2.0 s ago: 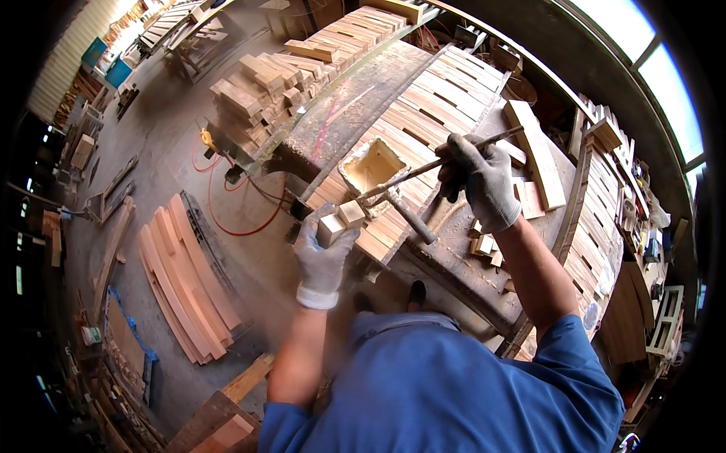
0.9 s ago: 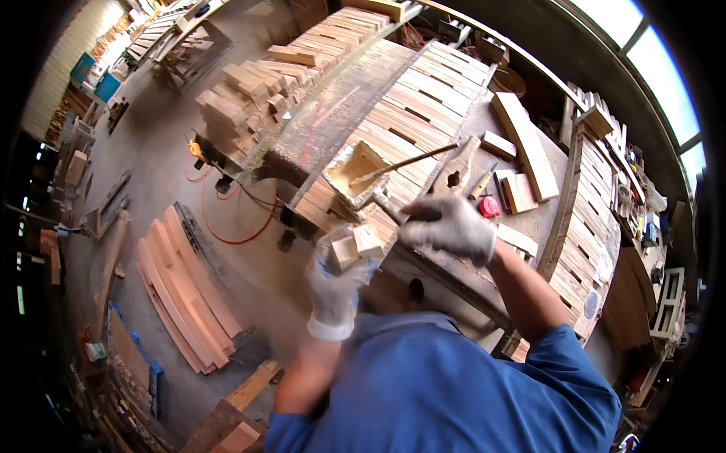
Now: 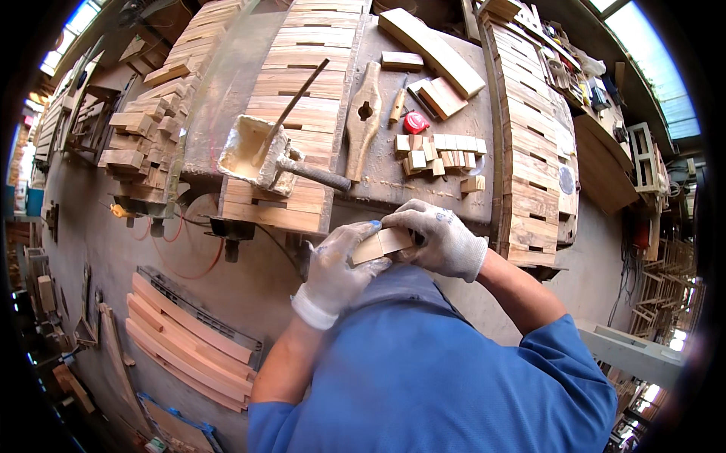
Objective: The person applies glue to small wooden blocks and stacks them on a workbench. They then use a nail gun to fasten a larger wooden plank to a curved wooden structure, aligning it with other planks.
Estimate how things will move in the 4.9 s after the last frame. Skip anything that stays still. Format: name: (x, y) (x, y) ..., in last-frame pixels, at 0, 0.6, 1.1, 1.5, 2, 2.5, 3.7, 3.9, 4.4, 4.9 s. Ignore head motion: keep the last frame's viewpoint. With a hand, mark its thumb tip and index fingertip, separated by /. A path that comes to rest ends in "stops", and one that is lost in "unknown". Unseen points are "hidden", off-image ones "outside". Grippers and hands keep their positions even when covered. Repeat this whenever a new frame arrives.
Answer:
pair of small wooden blocks: (381, 245) (428, 232) (451, 220) (458, 220) (461, 223) (444, 206) (458, 177) stops
small wooden block: (416, 160) (416, 160) (416, 160) (416, 160) (416, 160) (416, 160) (416, 160) (416, 160) (395, 170) (390, 163)
small wooden block: hidden hidden hidden hidden hidden hidden hidden hidden (428, 150) (438, 183)
left hand: (383, 262)/(374, 224) (427, 247)/(419, 217) (448, 233)/(444, 207) (457, 233)/(454, 199) (457, 235)/(461, 205) (437, 217)/(440, 187) (442, 201)/(449, 159) (411, 177)/(401, 149) (391, 176)/(379, 164) (394, 174)/(387, 167)
right hand: (400, 260)/(389, 225) (436, 247)/(429, 219) (457, 236)/(450, 211) (462, 233)/(458, 211) (463, 237)/(458, 214) (463, 241)/(463, 222) (470, 167)/(470, 154) (430, 165)/(430, 145) (432, 155)/(429, 140) (443, 194)/(441, 172)

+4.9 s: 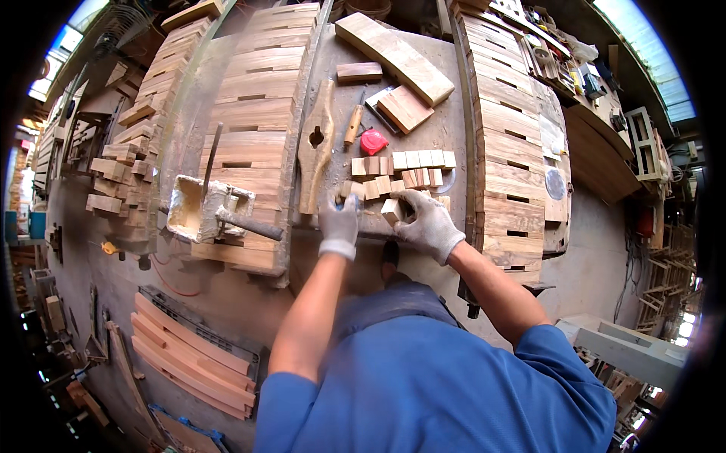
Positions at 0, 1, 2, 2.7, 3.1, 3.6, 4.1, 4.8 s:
long glue stick: (212, 159) (212, 159) (204, 152) (203, 161) (216, 177) (219, 182) (209, 159) (209, 159)
small wooden block: (344, 190) (266, 286) (208, 293) (203, 279) (207, 271) (204, 271) (223, 292) (347, 246)
small wooden block: (392, 211) (292, 269) (222, 269) (216, 253) (218, 245) (214, 248) (245, 265) (378, 240)
left hand: (353, 198)/(347, 190) (293, 287)/(276, 271) (232, 282)/(213, 272) (228, 265)/(208, 257) (229, 260)/(208, 251) (225, 260)/(204, 254) (258, 282)/(226, 261) (333, 256)/(342, 226)
right hand: (397, 223)/(396, 197) (303, 288)/(286, 260) (186, 169)/(192, 172) (178, 168)/(194, 177) (193, 176)/(205, 187) (194, 189)/(203, 192) (240, 223)/(244, 208) (390, 257)/(375, 222)

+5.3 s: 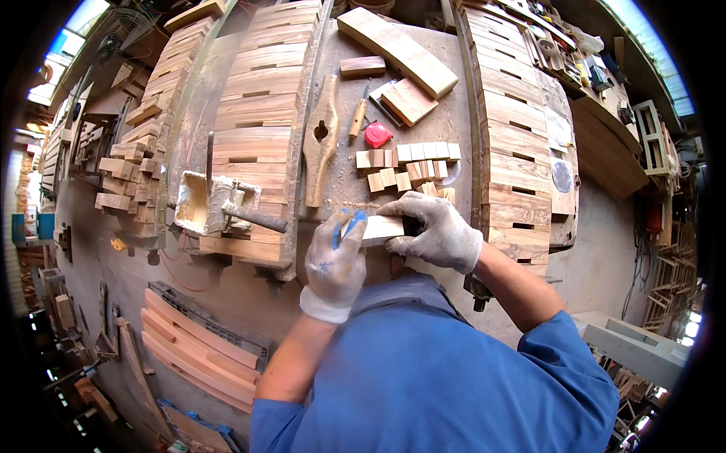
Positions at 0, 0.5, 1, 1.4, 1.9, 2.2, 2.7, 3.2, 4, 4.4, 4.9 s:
small wooden block: (358, 230) (364, 232) (366, 242) (366, 247) (357, 242) (341, 205) (347, 196) (349, 185) stops
small wooden block: (387, 226) (391, 227) (391, 234) (390, 239) (375, 232) (349, 191) (351, 189) (349, 180) stops
small pale wooden block: (454, 151) (454, 151) (454, 151) (454, 151) (454, 151) (454, 151) (451, 153) (460, 145) (356, 245) (344, 251) (278, 266)
small pale wooden block: (442, 149) (442, 149) (442, 149) (442, 149) (442, 149) (442, 149) (442, 149) (442, 149) (441, 150) (416, 163) (290, 249)
left hand: (349, 241)/(362, 218) (356, 247)/(369, 219) (371, 251)/(375, 224) (377, 253)/(376, 231) (368, 247)/(358, 229) (351, 204)/(333, 201) (346, 203)/(336, 192) (358, 199)/(344, 169) (363, 256)/(348, 230) (358, 265)/(340, 232) (304, 273)/(278, 249)
right hand: (394, 246)/(384, 212) (395, 246)/(384, 214) (392, 244)/(389, 232) (388, 249)/(386, 239) (384, 241)/(386, 230) (441, 169)/(446, 159) (455, 154)/(451, 151) (457, 161)/(461, 145) (450, 157)/(441, 143) (422, 171)/(412, 146) (304, 267)/(299, 251)

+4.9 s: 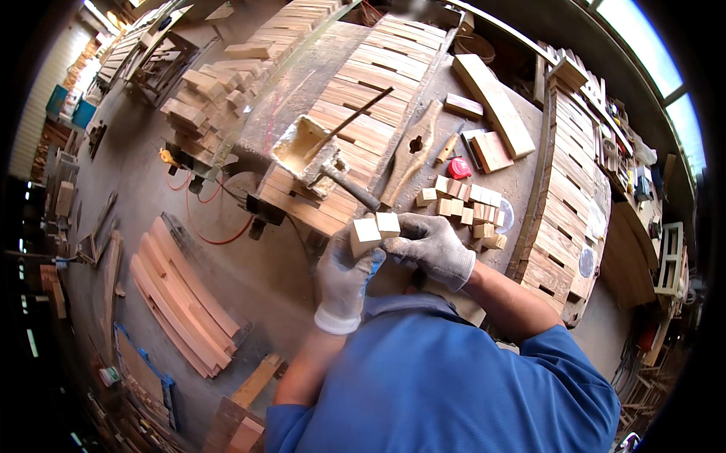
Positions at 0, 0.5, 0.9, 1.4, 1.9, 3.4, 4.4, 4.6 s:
long glue stick: (352, 118) (352, 118) (352, 105) (349, 113) (360, 133) (345, 129) stops
small pale wooden block: (364, 236) (308, 239) (266, 221) (272, 210) (277, 206) (354, 238) (461, 245) (461, 246)
small pale wooden block: (388, 224) (331, 229) (285, 210) (291, 197) (296, 193) (380, 227) (478, 247) (479, 248)
left hand: (381, 252)/(363, 223) (333, 252)/(318, 231) (291, 227)/(278, 213) (298, 214)/(282, 202) (304, 209)/(286, 195) (379, 251)/(362, 222) (448, 258)/(452, 231) (449, 263)/(454, 234)
right hand: (388, 245)/(381, 232) (353, 228)/(345, 209) (332, 110)/(330, 117) (339, 101)/(337, 117) (357, 114)/(351, 130) (399, 246)/(380, 212) (474, 265)/(473, 235) (475, 264)/(474, 236)

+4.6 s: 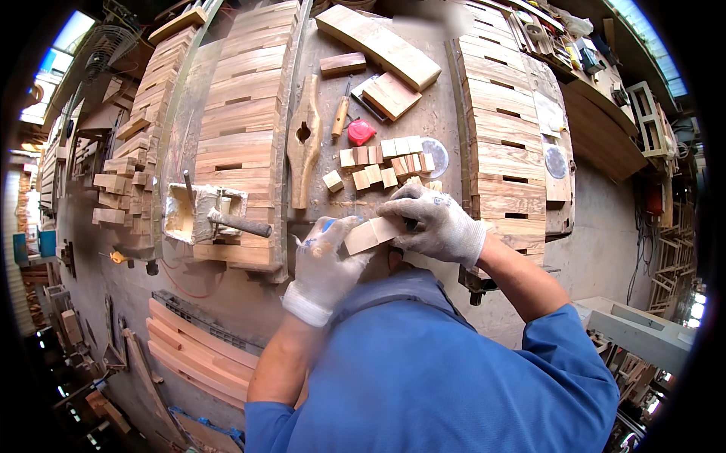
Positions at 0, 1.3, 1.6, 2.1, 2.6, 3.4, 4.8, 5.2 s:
small pale wooden block: (360, 238) (383, 260) (378, 223) (381, 197) hidden hidden hidden hidden
small pale wooden block: (387, 228) (401, 257) (391, 220) (390, 199) hidden hidden hidden hidden
left hand: (369, 251)/(358, 221) (393, 271)/(385, 247) (383, 234)/(379, 212) (384, 206)/(384, 184) (396, 290)/(402, 273) (516, 343)/(524, 340) (488, 448)/(485, 451) outside
right hand: (397, 241)/(382, 212) (404, 269)/(397, 245) (405, 249)/(405, 221) (412, 273)/(412, 249) (429, 321)/(435, 308) (501, 367)/(501, 361) (455, 442)/(449, 435) (457, 442)/(455, 435)

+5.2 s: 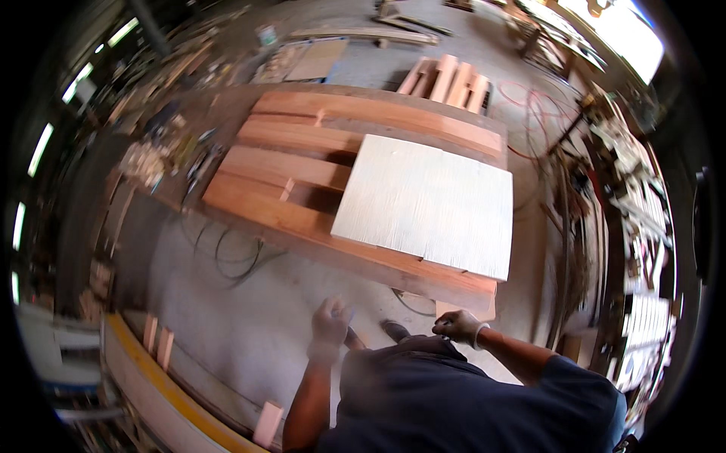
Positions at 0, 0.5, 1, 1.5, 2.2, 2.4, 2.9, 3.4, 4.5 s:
glue-coated wooden plank: (492, 223) (492, 223) (492, 223) (497, 237) (501, 225) (502, 220) (398, 148) (259, 171) (247, 200)
glue-coated wooden plank: (365, 190) (365, 190) (365, 190) (369, 188) (370, 190) (357, 170) stops
left hand: (346, 308)/(337, 299) (319, 218)/(322, 224) (335, 195)/(339, 210) (334, 198)/(341, 212) (328, 196)/(336, 206) (333, 197)/(341, 204) (273, 197)/(279, 201) (227, 204)/(224, 199) (212, 196)/(214, 204)
right hand: (433, 330)/(437, 327) (402, 321)/(404, 319) (522, 251)/(510, 262) (529, 239)/(521, 255) (521, 235)/(510, 237) (524, 231)/(519, 237) (434, 153)/(439, 158) (273, 169)/(285, 174) (247, 221)/(246, 207)

